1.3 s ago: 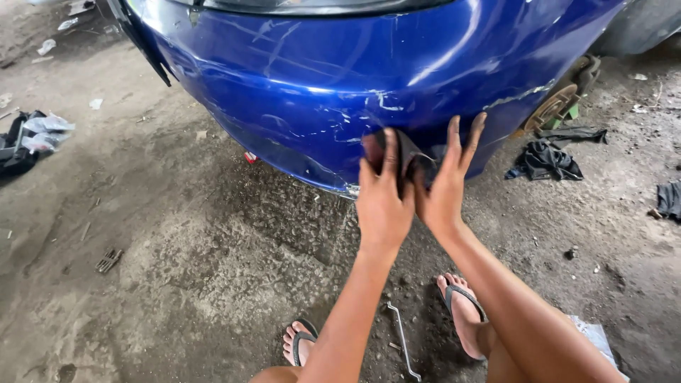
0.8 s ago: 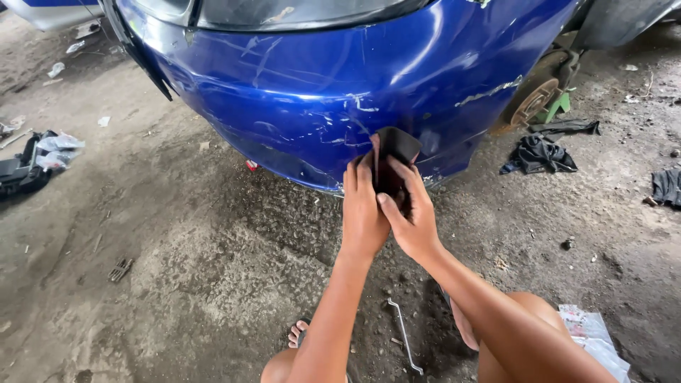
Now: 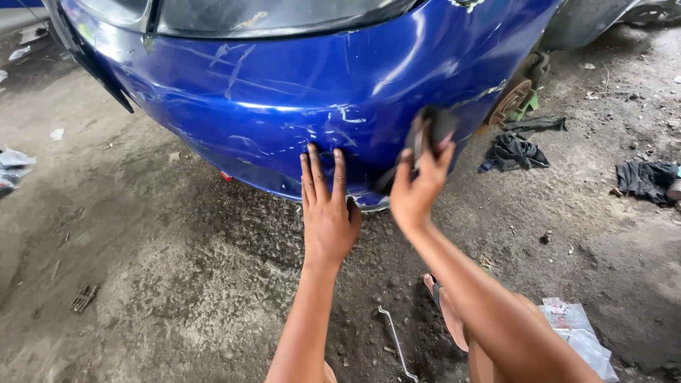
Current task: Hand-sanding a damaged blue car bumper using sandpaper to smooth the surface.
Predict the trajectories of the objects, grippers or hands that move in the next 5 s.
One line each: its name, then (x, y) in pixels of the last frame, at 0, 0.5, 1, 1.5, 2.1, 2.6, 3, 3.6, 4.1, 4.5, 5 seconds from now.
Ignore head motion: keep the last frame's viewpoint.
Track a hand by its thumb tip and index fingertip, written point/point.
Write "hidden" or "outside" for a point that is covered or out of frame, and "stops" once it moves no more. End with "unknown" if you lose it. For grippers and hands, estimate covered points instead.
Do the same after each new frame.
dark folded sandpaper: (424, 144) (418, 146) (394, 141) (387, 140) (387, 140) (361, 154) (349, 169) (415, 141) (384, 168) (408, 174) (435, 158)
left hand: (346, 201)/(339, 150) (351, 205)/(343, 153) (329, 199)/(326, 154) (334, 205)/(327, 154) (338, 208)/(327, 159) (341, 208)/(327, 159) (339, 210)/(326, 161) (340, 209)/(326, 158) (346, 210)/(327, 158) (347, 210)/(329, 156) (353, 207)/(330, 156)
right hand: (407, 145)/(420, 120) (396, 153)/(410, 126) (383, 165)/(378, 136) (380, 164)/(373, 135) (381, 163)/(378, 140) (359, 178)/(347, 152) (352, 190)/(339, 166) (400, 152)/(405, 133) (367, 186)/(372, 159) (395, 178)/(398, 167) (431, 161)/(426, 159)

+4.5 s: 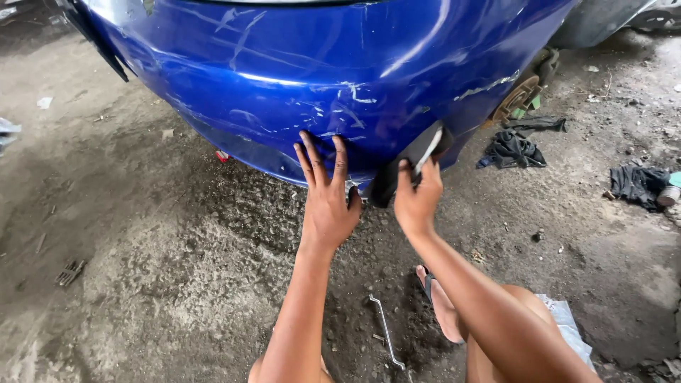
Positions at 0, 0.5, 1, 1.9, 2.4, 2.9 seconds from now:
dark folded sandpaper: (415, 160) (443, 145) (420, 162) (432, 130) (412, 136) (380, 142)
right hand: (402, 163)/(405, 152) (439, 148)/(434, 146) (406, 167)/(402, 166) (421, 136)/(422, 122) (387, 156)/(395, 145) (375, 159)/(373, 136)

